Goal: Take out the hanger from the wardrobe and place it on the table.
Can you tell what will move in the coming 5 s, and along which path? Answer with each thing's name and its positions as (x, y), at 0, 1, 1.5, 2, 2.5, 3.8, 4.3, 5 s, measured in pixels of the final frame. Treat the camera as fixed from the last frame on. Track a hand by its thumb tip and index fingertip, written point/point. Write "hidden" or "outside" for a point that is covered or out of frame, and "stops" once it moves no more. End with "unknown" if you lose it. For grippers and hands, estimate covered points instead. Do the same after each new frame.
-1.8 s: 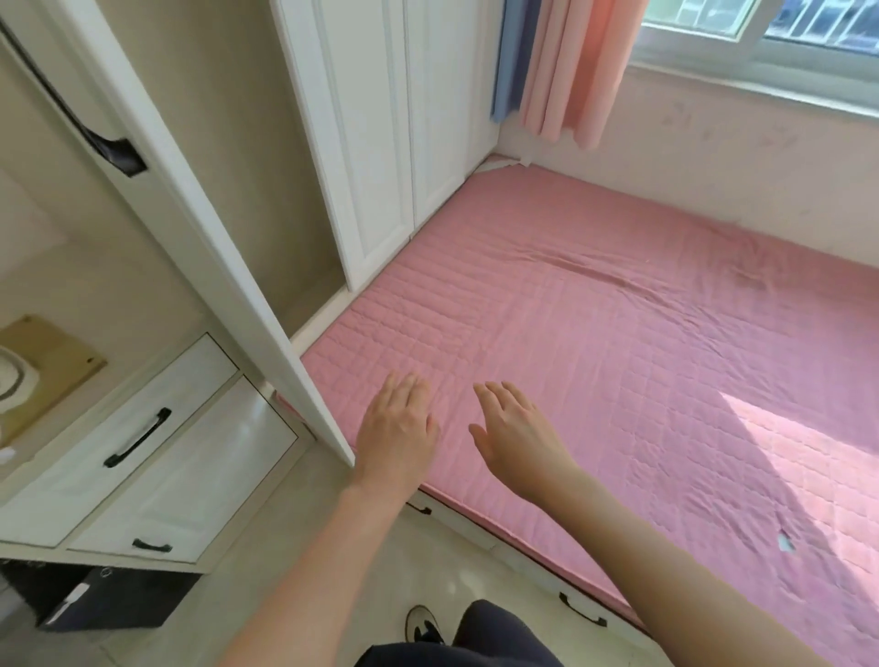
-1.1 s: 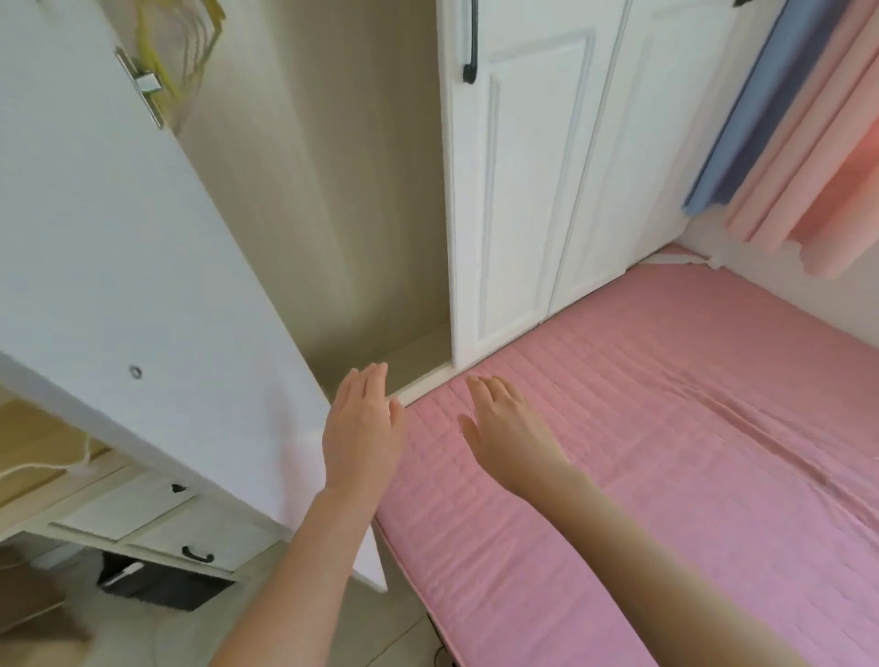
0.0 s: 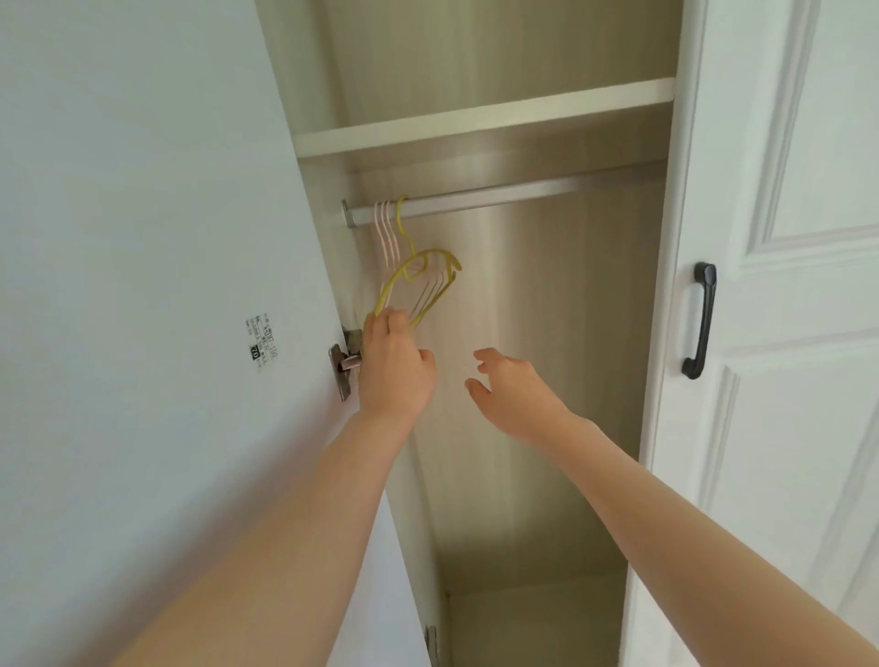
bunch of pink and yellow hangers: (415, 279) (414, 305) (424, 304) (433, 299) (437, 279) outside outside hidden
left hand: (410, 350)/(401, 314) (389, 306)/(406, 303) (418, 318)/(415, 320) (401, 315)/(414, 308) (402, 306)/(418, 293) outside unknown
right hand: (470, 377)/(478, 350) (420, 275)/(427, 301) (419, 303)/(421, 302) (438, 292)/(435, 293) (444, 267)/(447, 268) outside unknown

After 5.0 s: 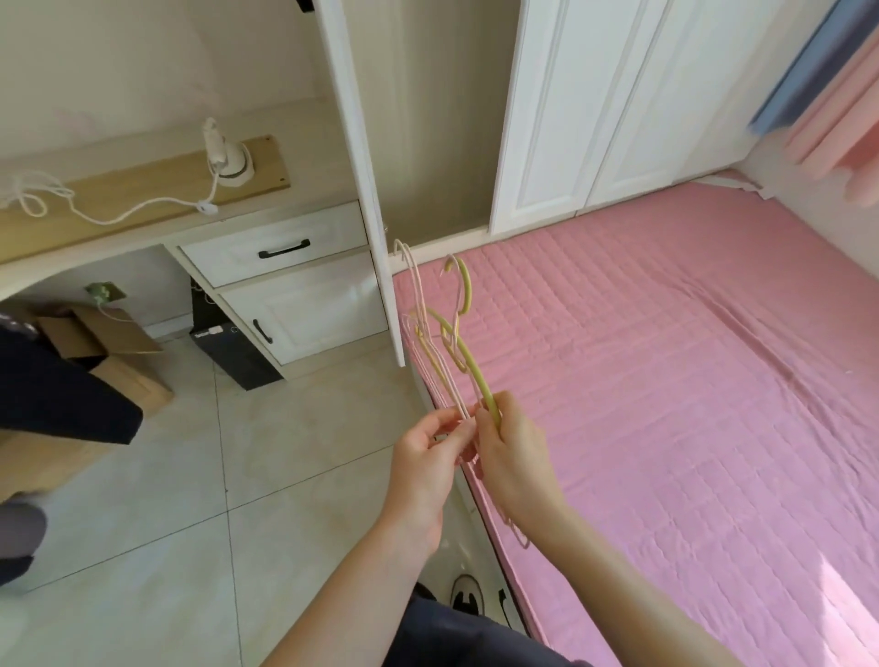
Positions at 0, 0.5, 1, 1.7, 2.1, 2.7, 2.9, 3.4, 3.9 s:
bunch of pink and yellow hangers: (457, 374) (410, 431) (288, 432) (121, 429) (129, 385) (177, 242) (183, 195) (207, 114) (220, 93)
left hand: (474, 420)/(471, 411) (380, 436)/(384, 435) (266, 422)/(284, 411) (106, 415)/(108, 387) (121, 354)/(135, 348) (162, 224)/(168, 238) (161, 165)/(152, 162) (172, 34)/(190, 53) (207, 19)/(212, 23)
right hand: (481, 407)/(474, 421) (450, 449)/(453, 470) (341, 463)/(347, 479) (164, 446)/(168, 450) (135, 379)/(132, 395) (184, 250)/(182, 259) (197, 210)/(192, 218) (226, 136)/(217, 148) (234, 108)/(227, 116)

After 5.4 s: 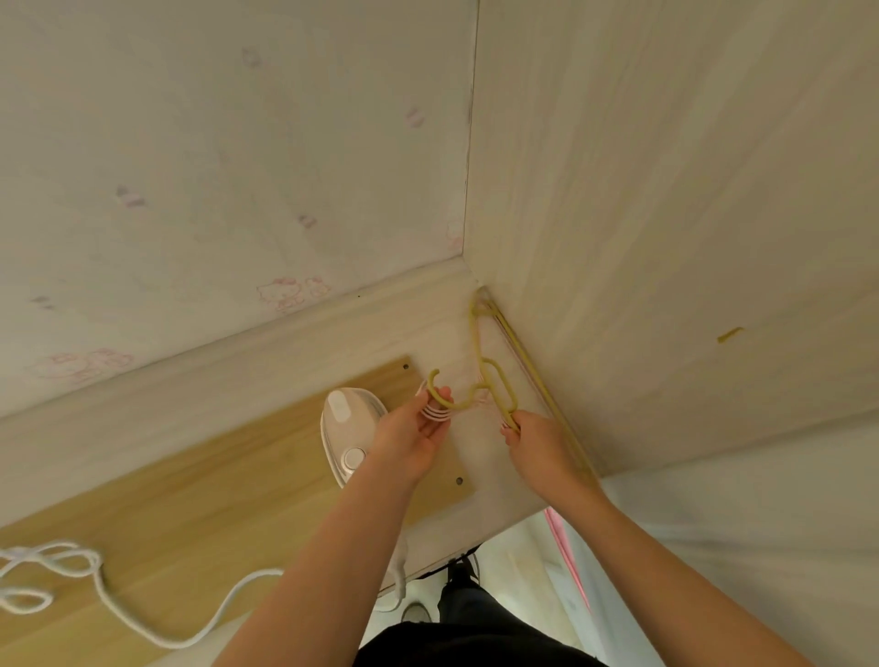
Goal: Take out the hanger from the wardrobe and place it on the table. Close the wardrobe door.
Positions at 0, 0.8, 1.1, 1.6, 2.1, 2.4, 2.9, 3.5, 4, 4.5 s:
bunch of pink and yellow hangers: (501, 381) (498, 385) (499, 384) (500, 385) (494, 405) stops
white wardrobe door with black handle: (769, 529) (769, 529) (769, 529) (769, 529) (769, 529) (769, 529) (769, 529) (769, 529) (769, 529) outside
left hand: (430, 395)/(439, 386) (431, 412)/(403, 384) (443, 468)/(448, 412) (440, 472)/(439, 407) (465, 447)/(463, 394) (479, 491)/(492, 438) outside outside unknown
right hand: (508, 425)/(508, 438) (497, 427)/(498, 432) (496, 424)/(498, 431) (500, 444)/(493, 430) (508, 472)/(511, 433) (538, 534)/(553, 488) outside unknown

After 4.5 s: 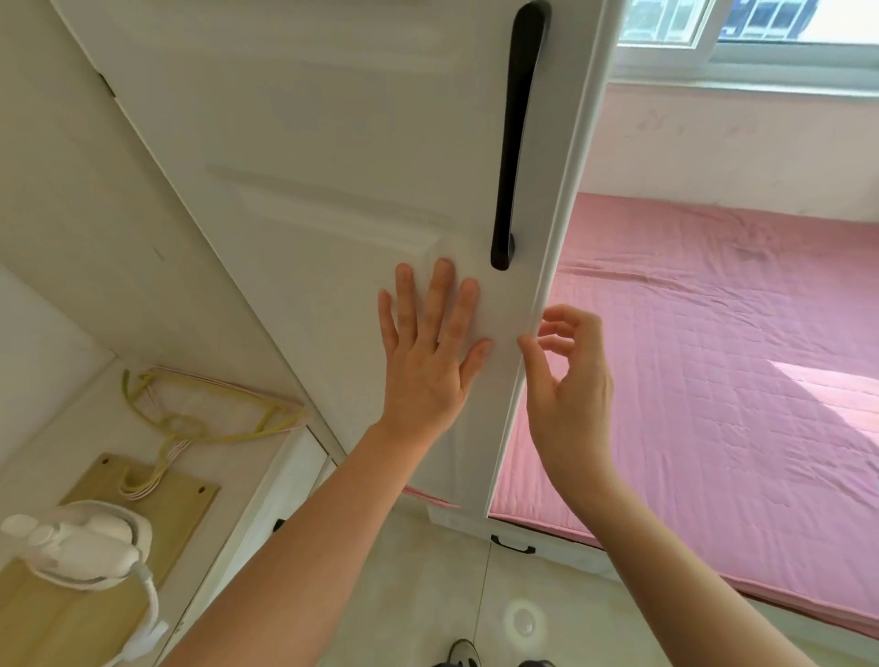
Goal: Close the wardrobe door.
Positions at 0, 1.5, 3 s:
white wardrobe door with black handle: (364, 179) (235, 154) (134, 162)
left hand: (487, 334)/(459, 274) (371, 181)/(369, 124) (301, 158)/(289, 117)
right hand: (527, 337)/(542, 318) (434, 177)/(458, 118) (316, 169)/(317, 107)

